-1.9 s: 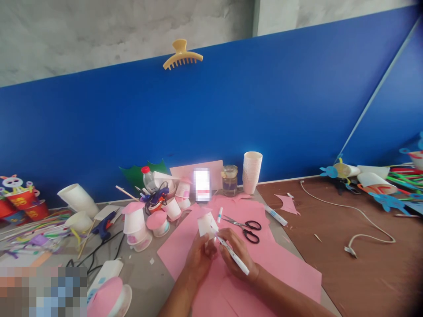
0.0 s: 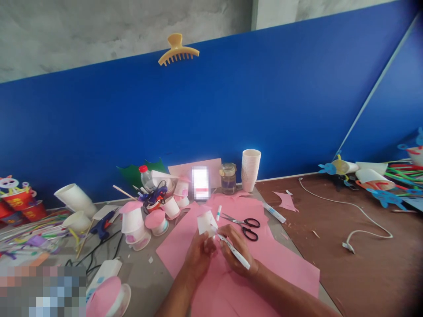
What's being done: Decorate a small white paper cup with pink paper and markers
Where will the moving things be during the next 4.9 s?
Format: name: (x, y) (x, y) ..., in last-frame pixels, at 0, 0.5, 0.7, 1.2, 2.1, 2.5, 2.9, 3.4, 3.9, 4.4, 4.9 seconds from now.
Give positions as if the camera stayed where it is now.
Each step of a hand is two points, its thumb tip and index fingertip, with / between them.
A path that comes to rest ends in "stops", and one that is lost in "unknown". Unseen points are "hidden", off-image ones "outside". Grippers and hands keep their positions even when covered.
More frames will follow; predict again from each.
white marker with pink tip: (235, 252) (236, 250) (235, 250) (236, 251) (237, 247) (237, 247) (237, 248) (238, 247) (239, 247) (238, 248) (240, 244)

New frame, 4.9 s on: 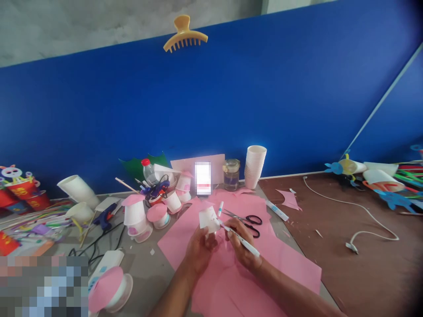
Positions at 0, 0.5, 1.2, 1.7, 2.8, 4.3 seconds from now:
right hand: (230, 230)/(224, 229) (229, 228)/(226, 217) (229, 235)/(218, 228) (229, 235)/(218, 229) (232, 225)/(228, 213) (227, 233)/(221, 221)

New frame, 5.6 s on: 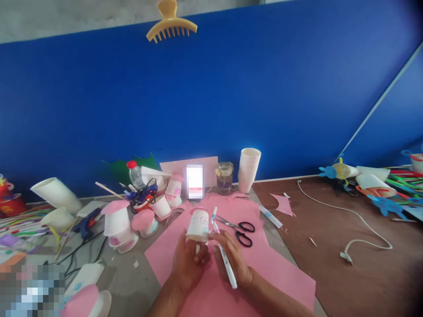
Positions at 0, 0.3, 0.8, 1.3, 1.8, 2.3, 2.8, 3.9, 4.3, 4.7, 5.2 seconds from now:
small white paper cup with pink top and drawings: (198, 226) (197, 227) (198, 226) (201, 228) (201, 230) (208, 228) (209, 230) (209, 233) (205, 233) stops
white marker with pink tip: (225, 259) (229, 251) (227, 253) (228, 249) (228, 247) (228, 240) (232, 235) (230, 236) (232, 255) (233, 263) (233, 262)
left hand: (191, 227)/(200, 236) (189, 227)/(203, 234) (189, 228)/(205, 236) (206, 239)/(201, 228) (210, 242)/(194, 224) (215, 251)/(201, 227) (207, 242)/(198, 226) (215, 248)/(209, 223) (210, 242)/(205, 225) stops
right hand: (218, 248)/(211, 237) (222, 241)/(216, 230) (219, 242)/(215, 230) (221, 242)/(216, 229) (219, 241)/(217, 226) (217, 238)/(220, 219) (222, 235)/(222, 217) (222, 231)/(221, 220) (222, 247)/(216, 231) (222, 251)/(216, 236) (221, 248)/(214, 241)

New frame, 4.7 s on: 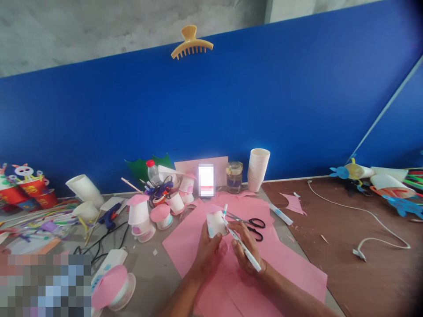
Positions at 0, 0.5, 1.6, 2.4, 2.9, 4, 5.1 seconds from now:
left hand: (221, 232)/(218, 219) (223, 232)/(219, 218) (222, 232)/(216, 218) (221, 231)/(218, 225) (220, 231)/(216, 221) (226, 230)/(219, 218) (224, 230)/(222, 227)
right hand: (235, 241)/(229, 227) (233, 238)/(227, 231) (234, 234)/(227, 229) (233, 236)/(225, 233) (235, 230)/(229, 230) (232, 236)/(226, 230) (232, 236)/(224, 233)

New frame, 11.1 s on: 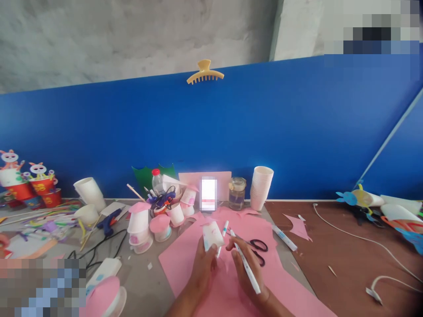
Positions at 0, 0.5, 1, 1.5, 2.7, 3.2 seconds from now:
left hand: (216, 244)/(215, 242) (221, 247)/(217, 236) (223, 249)/(217, 232) (225, 249)/(219, 235) (220, 247)/(219, 240) (220, 249)/(219, 236)
right hand: (235, 251)/(230, 242) (233, 254)/(227, 245) stops

